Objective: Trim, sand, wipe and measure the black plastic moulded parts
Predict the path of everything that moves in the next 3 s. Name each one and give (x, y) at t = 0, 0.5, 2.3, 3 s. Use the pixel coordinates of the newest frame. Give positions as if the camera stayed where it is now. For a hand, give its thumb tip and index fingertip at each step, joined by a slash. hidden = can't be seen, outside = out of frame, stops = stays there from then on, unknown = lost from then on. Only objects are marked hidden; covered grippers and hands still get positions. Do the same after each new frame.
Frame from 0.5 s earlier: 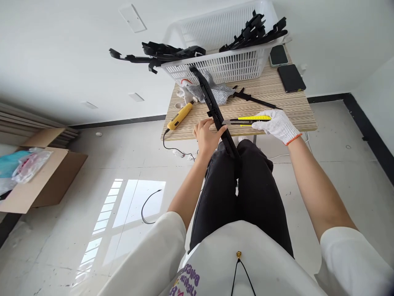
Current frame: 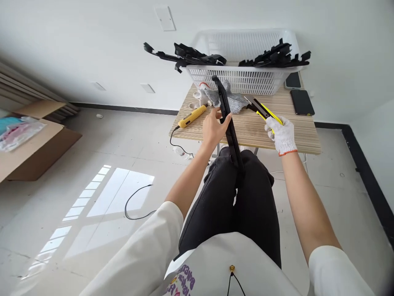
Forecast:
long black plastic moulded part: (230, 125) (223, 126) (226, 107) (226, 100)
yellow and black utility knife: (265, 113) (246, 111) hidden (254, 121)
left hand: (231, 114)/(224, 109) (210, 81)/(220, 95) (221, 114)/(226, 120) (218, 104)/(226, 113)
right hand: (265, 120)/(267, 121) (248, 118)/(253, 117) unknown

